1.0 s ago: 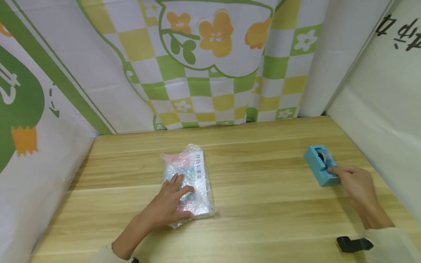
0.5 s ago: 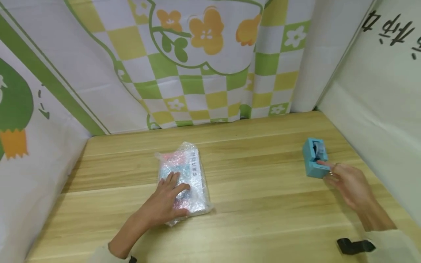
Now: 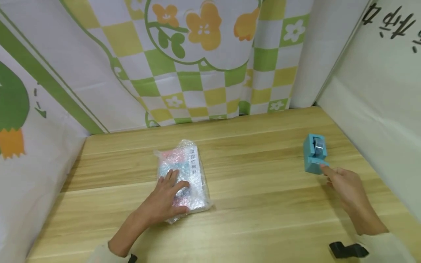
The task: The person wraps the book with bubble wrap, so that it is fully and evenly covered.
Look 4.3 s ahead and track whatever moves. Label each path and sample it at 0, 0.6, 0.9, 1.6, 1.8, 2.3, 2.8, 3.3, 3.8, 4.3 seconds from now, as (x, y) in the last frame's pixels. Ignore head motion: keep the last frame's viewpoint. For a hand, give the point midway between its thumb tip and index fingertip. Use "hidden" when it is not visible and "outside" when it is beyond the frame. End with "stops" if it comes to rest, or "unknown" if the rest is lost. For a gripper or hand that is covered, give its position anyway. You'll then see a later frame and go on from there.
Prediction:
small piece of clear tape: hidden hidden (305, 175) (253, 169) (229, 178) (199, 173) (192, 170) (192, 176) (192, 183) (192, 184)
right hand: (325, 175) (322, 179) (306, 177) (253, 166) (227, 169) (200, 170) (194, 167) (195, 173) (195, 179) (198, 183)

